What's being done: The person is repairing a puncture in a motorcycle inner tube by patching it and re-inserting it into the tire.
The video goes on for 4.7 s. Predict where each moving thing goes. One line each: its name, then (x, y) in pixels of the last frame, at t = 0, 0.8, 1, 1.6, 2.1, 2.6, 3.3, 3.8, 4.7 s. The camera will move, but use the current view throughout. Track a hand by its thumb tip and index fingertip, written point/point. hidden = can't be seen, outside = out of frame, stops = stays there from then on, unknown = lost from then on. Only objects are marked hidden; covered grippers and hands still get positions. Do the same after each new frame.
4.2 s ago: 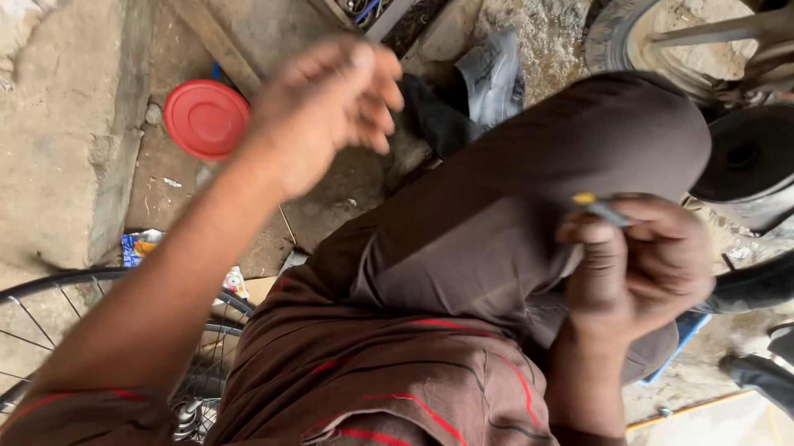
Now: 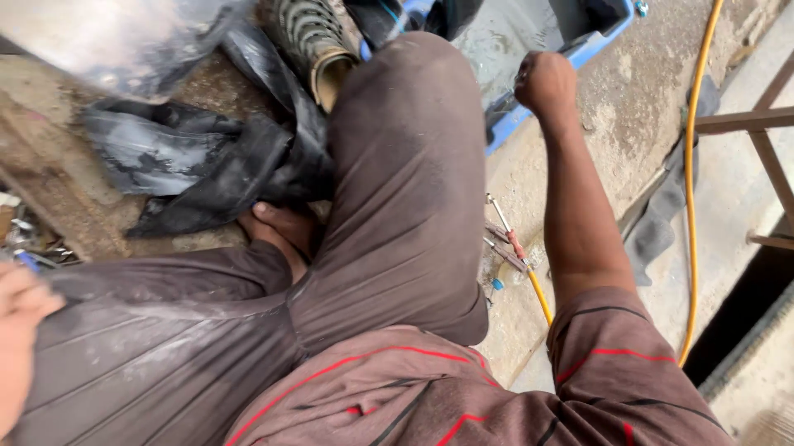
black valve stem with metal tip: hidden (268, 266) (263, 267) (257, 242) (250, 227) (242, 222) (242, 232) (217, 211) (165, 168)
right hand: (517, 70)/(519, 66) (297, 262)/(280, 241) (299, 266)/(265, 252) (271, 245)/(250, 229) (282, 233)/(251, 221) (284, 237)/(255, 190) (259, 238)/(241, 218) (288, 233)/(251, 223) (273, 245)/(261, 215)

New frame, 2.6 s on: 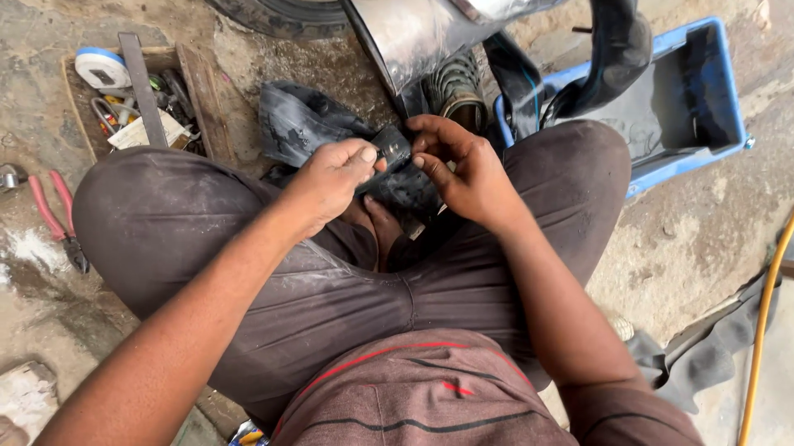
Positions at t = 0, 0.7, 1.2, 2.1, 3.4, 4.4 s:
small gray valve tool with yellow tip: hidden hidden hidden (346, 142) (331, 137) (312, 143)
black valve stem with metal tip: (378, 155) (387, 154) (379, 132) (363, 91) (327, 90) (319, 108)
left hand: (374, 153)/(384, 175) (385, 162)/(382, 143) (384, 156)/(369, 167) (359, 113)/(376, 121) (310, 86)/(341, 95) (298, 119)/(337, 89)
right hand: (416, 164)/(411, 124) (396, 162)/(389, 144) (406, 174)/(389, 154) (398, 176)/(396, 152) (384, 343)/(420, 329) (428, 254)/(436, 218)

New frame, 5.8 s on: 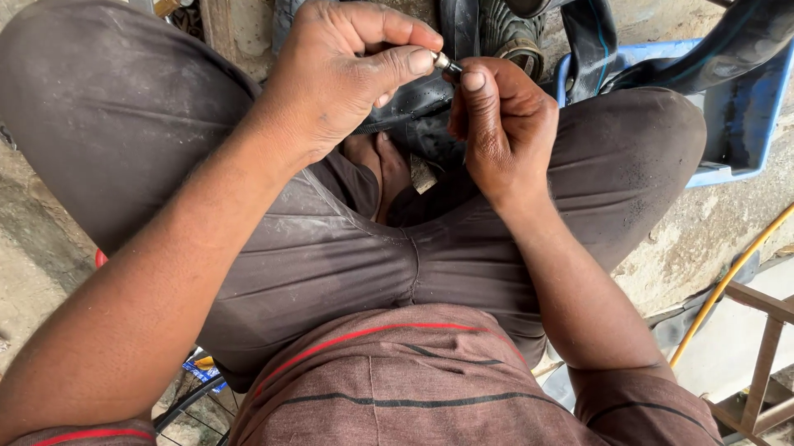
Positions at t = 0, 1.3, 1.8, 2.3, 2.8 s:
black valve stem with metal tip: (449, 66) (227, 114) (254, 129) hidden hidden
left hand: (431, 61)/(440, 45) (212, 115)/(215, 113) (135, 115)/(147, 110) (192, 93)/(185, 86) outside
right hand: (469, 77)/(452, 73) (529, 132)/(546, 108) (526, 159)/(546, 120) (536, 158)/(541, 146) (421, 123)/(440, 62)

